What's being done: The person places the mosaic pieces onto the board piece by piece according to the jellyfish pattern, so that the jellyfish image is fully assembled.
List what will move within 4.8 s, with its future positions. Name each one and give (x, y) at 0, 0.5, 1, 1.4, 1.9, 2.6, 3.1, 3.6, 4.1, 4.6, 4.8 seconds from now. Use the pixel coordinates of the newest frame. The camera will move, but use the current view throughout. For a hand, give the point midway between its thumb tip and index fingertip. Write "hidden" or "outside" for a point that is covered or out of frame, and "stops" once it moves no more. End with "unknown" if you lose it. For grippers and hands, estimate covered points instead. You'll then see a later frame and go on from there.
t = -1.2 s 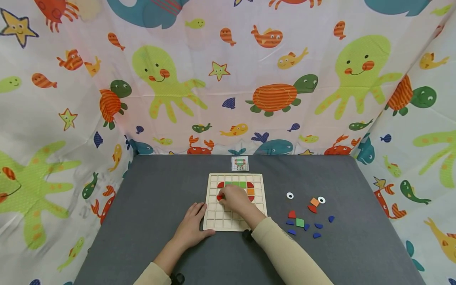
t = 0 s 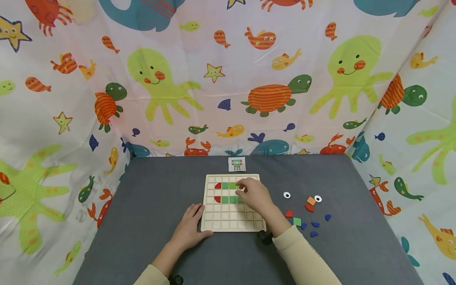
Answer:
orange square tile: (311, 201) (311, 201) (310, 201) (309, 201) (310, 201) (307, 200) (294, 193) (272, 189) (250, 185) (233, 186) (228, 188)
right hand: (237, 189) (267, 187) (296, 192) (311, 201) (313, 202) (308, 200) (295, 193) (274, 189) (252, 185) (234, 186) (229, 188)

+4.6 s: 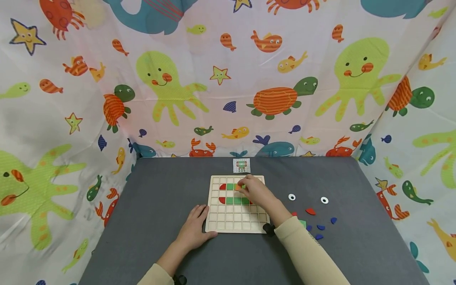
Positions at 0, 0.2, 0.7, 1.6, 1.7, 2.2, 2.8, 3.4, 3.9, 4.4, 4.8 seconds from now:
orange square tile: (238, 188) (233, 190) (223, 193) stops
right hand: (239, 187) (233, 189) (225, 191) (223, 192) (224, 191) (235, 189) (264, 188) (290, 193) (294, 199) (291, 198) (287, 193)

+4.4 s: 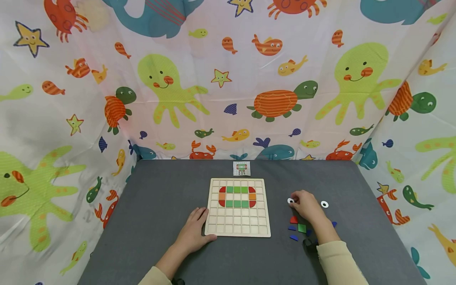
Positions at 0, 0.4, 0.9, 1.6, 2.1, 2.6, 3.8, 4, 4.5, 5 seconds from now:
round white eye tile: (291, 200) (287, 196) (272, 191) (248, 189) (234, 191) (230, 195) stops
right hand: (291, 201) (286, 197) (271, 191) (248, 190) (234, 192) (230, 195) (243, 187) (253, 185) (284, 186) (309, 193)

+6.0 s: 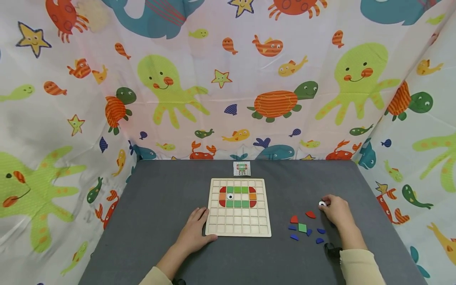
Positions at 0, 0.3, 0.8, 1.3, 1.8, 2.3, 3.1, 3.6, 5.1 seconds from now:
round white eye tile: (322, 203) (321, 200) (304, 194) (287, 192) (271, 189) (255, 190) (245, 196) stops
right hand: (322, 203) (320, 201) (303, 194) (286, 192) (270, 188) (254, 190) (244, 195) (250, 192) (303, 228)

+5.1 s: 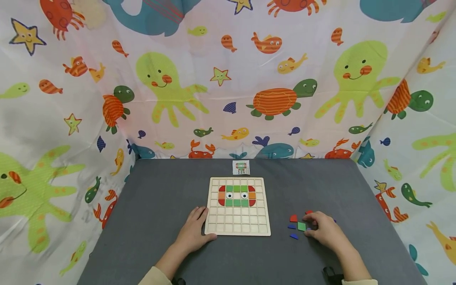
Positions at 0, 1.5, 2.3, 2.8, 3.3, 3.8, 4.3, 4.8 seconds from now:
green square tile: (301, 226) (274, 208) (246, 205) (237, 210) stops
right hand: (303, 226) (275, 209) (247, 207) (238, 210) (236, 210) (244, 207) (267, 208) (289, 215)

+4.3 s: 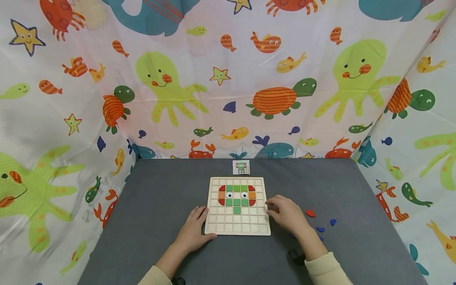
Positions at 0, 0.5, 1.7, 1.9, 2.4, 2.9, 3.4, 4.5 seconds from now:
red quarter-circle tile: (294, 217) (293, 217) (284, 210) (274, 208) (250, 205) (234, 207) (229, 210) (229, 210)
right hand: (267, 208) (289, 215) (285, 210) (275, 207) (252, 205) (236, 207) (231, 210) (246, 205)

